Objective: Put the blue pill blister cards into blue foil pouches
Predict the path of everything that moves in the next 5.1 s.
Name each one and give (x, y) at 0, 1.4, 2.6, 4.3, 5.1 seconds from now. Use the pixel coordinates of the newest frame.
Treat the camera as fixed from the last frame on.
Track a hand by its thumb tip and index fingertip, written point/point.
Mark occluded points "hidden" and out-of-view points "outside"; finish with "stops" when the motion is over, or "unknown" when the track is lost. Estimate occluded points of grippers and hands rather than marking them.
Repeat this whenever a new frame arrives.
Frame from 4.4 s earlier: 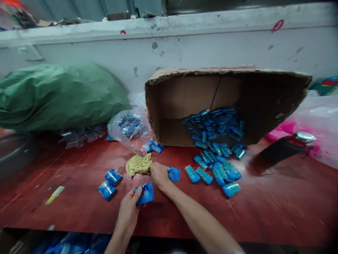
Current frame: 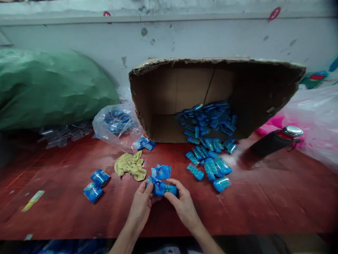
blue foil pouch: (158, 187) (163, 196) (156, 194) (117, 194) (104, 194)
left hand: (154, 182)/(155, 181) (162, 196)/(166, 190) (157, 194)/(159, 187) (114, 192)/(109, 187) (147, 176)/(140, 167)
right hand: (167, 193)/(166, 182) (166, 213)/(163, 182) (162, 198)/(158, 186) (143, 197)/(144, 186) (166, 174)/(165, 175)

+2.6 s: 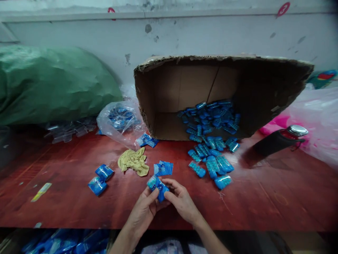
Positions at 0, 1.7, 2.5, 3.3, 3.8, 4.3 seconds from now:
blue foil pouch: (158, 188) (121, 188) (108, 188) stops
blue foil pouch: hidden (162, 169) (162, 169) (162, 182) (163, 185) (164, 186)
left hand: (160, 188)/(162, 182) (118, 185)/(113, 181) (149, 171)/(142, 163) (163, 180)/(163, 182) (165, 181)/(164, 185) (163, 180)/(164, 181)
right hand: (164, 192)/(160, 181) (145, 191)/(147, 181) (168, 170)/(167, 171) (165, 181)/(166, 187) stops

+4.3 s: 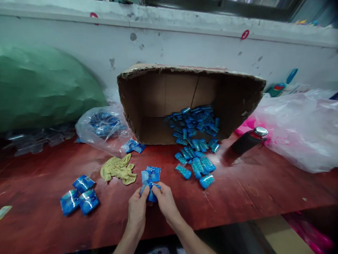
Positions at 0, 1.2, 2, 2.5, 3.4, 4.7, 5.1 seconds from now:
blue pill blister card: (183, 171) (160, 191) (157, 196) (155, 197) hidden hidden hidden
left hand: (150, 186)/(151, 187) (145, 188)/(144, 195) (142, 187)/(142, 194) (145, 187)/(147, 189) (153, 196)/(157, 190) (158, 199)/(162, 196) (155, 195)/(164, 194)
right hand: (153, 185)/(152, 193) (160, 197)/(157, 185) (158, 203)/(152, 189) (154, 204)/(151, 190) (155, 213)/(154, 183) (157, 208)/(153, 187) (157, 204)/(156, 185)

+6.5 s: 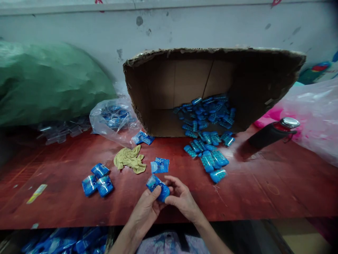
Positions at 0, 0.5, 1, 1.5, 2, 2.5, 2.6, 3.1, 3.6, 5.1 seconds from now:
blue foil pouch: (158, 188) (159, 185) (163, 181) (162, 187) (161, 187) (158, 188) (157, 188) (155, 192) stops
left hand: (161, 186)/(166, 183) (162, 186)/(167, 184) (158, 180)/(156, 174) (155, 178)/(153, 183) (160, 184)/(162, 185) (161, 189)/(164, 190) (161, 190)/(165, 191) (155, 188)/(156, 186) (157, 190)/(161, 186) (154, 190)/(163, 191)
right hand: (165, 201)/(165, 178) (165, 194)/(163, 180) (169, 185)/(168, 185) (165, 192)/(164, 186) (166, 193)/(167, 180) (164, 195)/(165, 180) (163, 197)/(163, 181) (161, 198)/(161, 191) (159, 198)/(162, 182) (165, 191)/(161, 191)

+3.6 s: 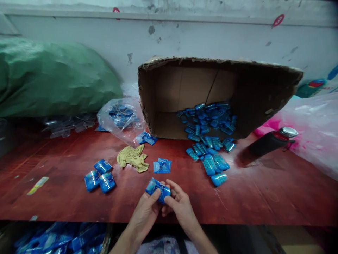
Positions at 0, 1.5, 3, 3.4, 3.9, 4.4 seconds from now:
left hand: (162, 187)/(165, 184) (158, 187)/(166, 190) (155, 184)/(155, 182) (150, 181)/(149, 188) (157, 186)/(159, 185) (160, 189)/(162, 189)
right hand: (163, 195)/(164, 181) (168, 189)/(164, 189) (165, 197)/(167, 189) (161, 199)/(163, 192) (162, 205)/(162, 194) (164, 205)/(166, 193)

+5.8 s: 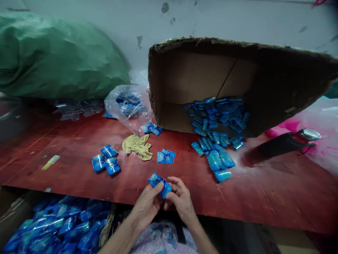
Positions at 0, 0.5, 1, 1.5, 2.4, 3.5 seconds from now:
left hand: (163, 182)/(166, 185) (162, 180)/(164, 179) (160, 179)/(163, 182) (152, 174)/(152, 181) (163, 184)/(166, 184) (163, 182)/(167, 188)
right hand: (165, 193)/(168, 180) (168, 189)/(168, 183) (168, 185)/(168, 182) (165, 188)/(166, 183) (163, 197)/(165, 180) (169, 182)/(166, 181)

